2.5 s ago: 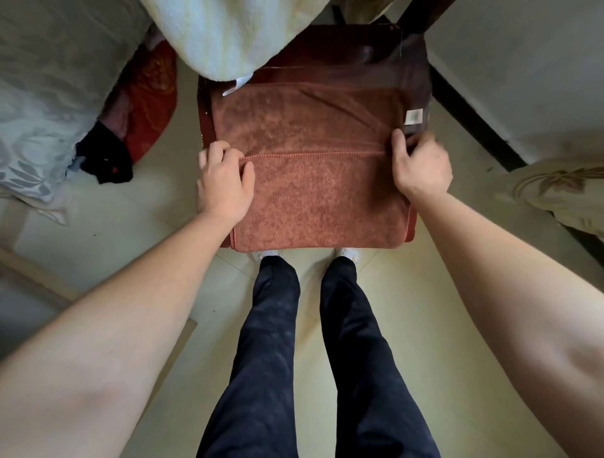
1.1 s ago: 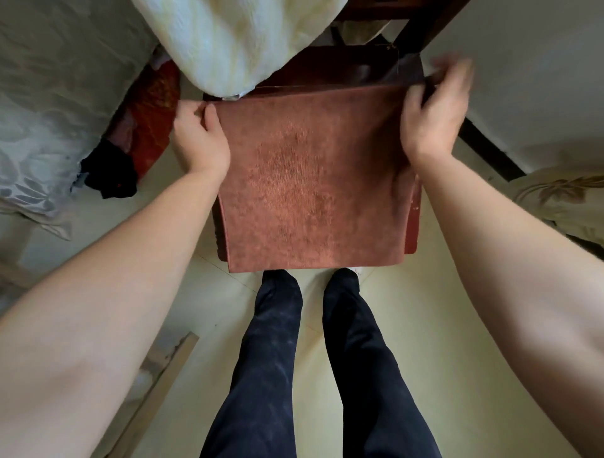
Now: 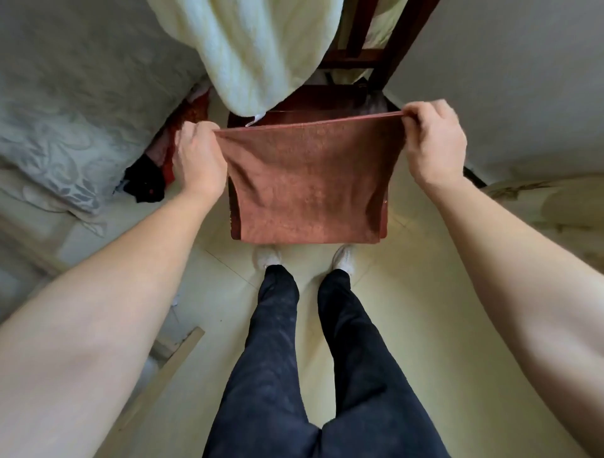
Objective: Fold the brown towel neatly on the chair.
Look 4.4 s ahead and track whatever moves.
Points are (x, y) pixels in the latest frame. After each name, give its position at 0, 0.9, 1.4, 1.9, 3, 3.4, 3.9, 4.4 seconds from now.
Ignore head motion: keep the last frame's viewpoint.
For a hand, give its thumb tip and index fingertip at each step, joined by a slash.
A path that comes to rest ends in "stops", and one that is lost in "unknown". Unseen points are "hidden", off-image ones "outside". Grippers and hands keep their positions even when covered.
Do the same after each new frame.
brown towel: (310, 179) (326, 189) (310, 173) (306, 226) (303, 194) (320, 193) (283, 191) (278, 197)
left hand: (205, 138)/(215, 130) (148, 133)/(157, 152) (178, 204)/(185, 200) (240, 275)/(245, 271) (299, 218)/(292, 174) (322, 220)/(310, 168) (220, 187)/(218, 180) (241, 200)/(246, 211)
right hand: (406, 118)/(403, 111) (527, 77)/(508, 74) (444, 178)/(446, 167) (383, 266)/(382, 263) (350, 173)/(366, 195) (372, 174)/(378, 186) (300, 187)/(303, 157) (310, 203)/(310, 197)

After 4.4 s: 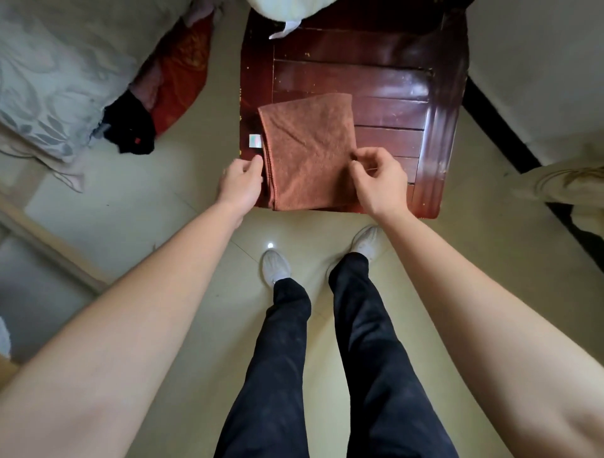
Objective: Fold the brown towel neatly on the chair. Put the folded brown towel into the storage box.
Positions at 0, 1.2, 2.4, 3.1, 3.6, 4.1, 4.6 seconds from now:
brown towel: (309, 153) hidden hidden hidden outside outside outside

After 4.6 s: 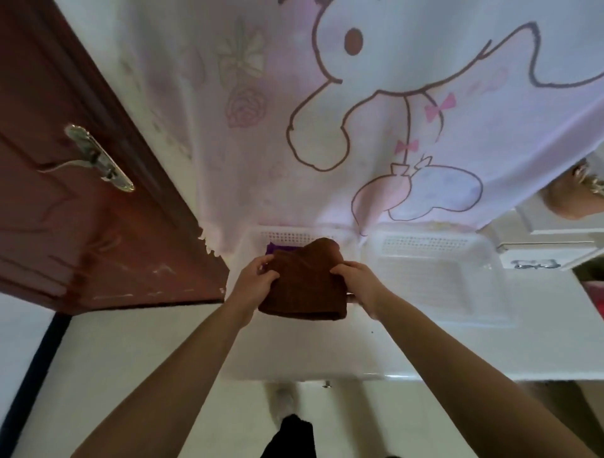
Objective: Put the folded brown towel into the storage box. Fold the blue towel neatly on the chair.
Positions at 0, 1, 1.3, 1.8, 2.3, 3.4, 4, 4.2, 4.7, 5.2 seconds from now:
brown towel: (306, 281) (286, 267) (287, 271) (274, 282) hidden hidden hidden hidden hidden hidden
left hand: (276, 273)/(277, 256) (262, 288)/(278, 249) (265, 293)/(275, 255) (168, 200)/(161, 180) unknown
right hand: (333, 270)/(330, 267) (311, 285)/(311, 251) (308, 291)/(312, 258) (258, 195)/(256, 168) outside unknown

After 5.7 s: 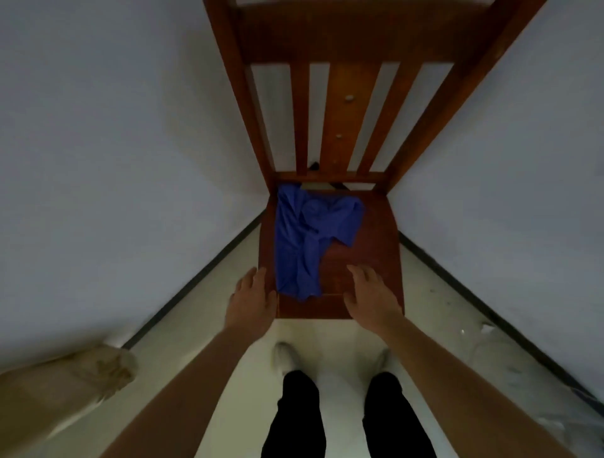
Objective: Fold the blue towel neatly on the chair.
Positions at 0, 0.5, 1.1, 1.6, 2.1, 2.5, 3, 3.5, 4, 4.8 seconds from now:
blue towel: (310, 234) (309, 230) (308, 244) (308, 239) (334, 259) (332, 261) (328, 267) (335, 265) (334, 264) (365, 196)
left hand: (271, 291)/(261, 268) (287, 272)/(285, 269) (279, 296)/(267, 283) (362, 240)/(358, 227) (288, 233)/(295, 239) (280, 248)/(285, 241) (276, 274)/(266, 252) (284, 265)/(281, 261) (310, 270)/(306, 267) (125, 83)/(139, 78)
right hand: (347, 292)/(351, 263) (338, 282)/(338, 279) (365, 296)/(366, 294) (359, 309)/(361, 305) (412, 292)/(416, 287) (353, 276)/(358, 261) (311, 243)/(314, 245) (382, 251)/(376, 252) (349, 271)/(367, 259) outside

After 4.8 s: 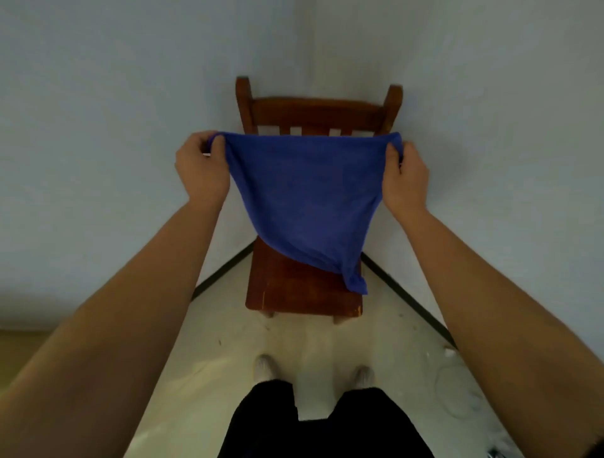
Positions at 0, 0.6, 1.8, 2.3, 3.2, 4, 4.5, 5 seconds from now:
blue towel: (310, 198) (331, 131) (286, 193) (294, 308) (299, 261) stops
left hand: (217, 140)/(220, 139) outside (171, 135)/(180, 146) (220, 328)/(221, 336) (256, 229)/(255, 236) (265, 218)/(257, 218) (256, 290)/(249, 296) (248, 284)/(250, 284)
right hand: (394, 147)/(388, 162) (551, 41)/(517, 67) (444, 176)/(422, 190) (374, 358)/(365, 355) (351, 242)/(349, 242) (345, 233)/(352, 233) (339, 296)/(343, 308) (351, 291)/(350, 296)

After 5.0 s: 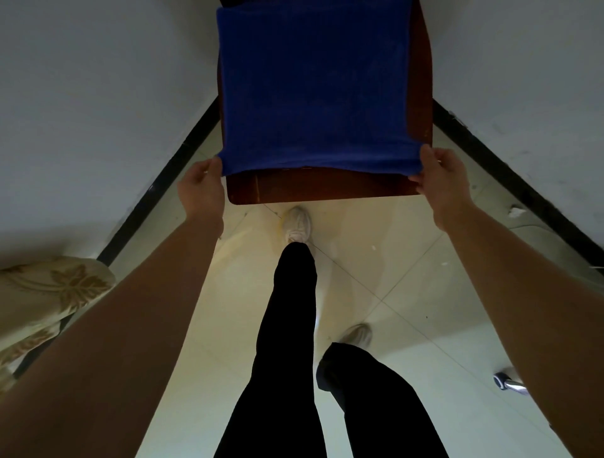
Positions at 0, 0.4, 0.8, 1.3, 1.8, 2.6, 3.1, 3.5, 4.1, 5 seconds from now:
blue towel: (316, 87) (315, 102) (315, 106) (316, 134) (314, 91) (314, 81) (334, 127) (340, 143) (344, 139) (286, 145)
left hand: (217, 161)/(222, 159) (221, 164)/(229, 171) (226, 190)/(215, 182) (231, 225)/(226, 221) (213, 73)/(215, 72) (231, 96)/(214, 114) (253, 164)/(236, 162) (337, 175)/(314, 126) (352, 186)/(332, 106) (223, 131)/(237, 153)
right hand: (422, 148)/(418, 158) (406, 166)/(404, 178) (408, 179)/(406, 203) (403, 210)/(404, 215) (426, 59)/(422, 61) (389, 75)/(407, 108) (414, 149)/(417, 165) (414, 168)/(414, 168) (415, 144)/(406, 138) (318, 156)/(314, 147)

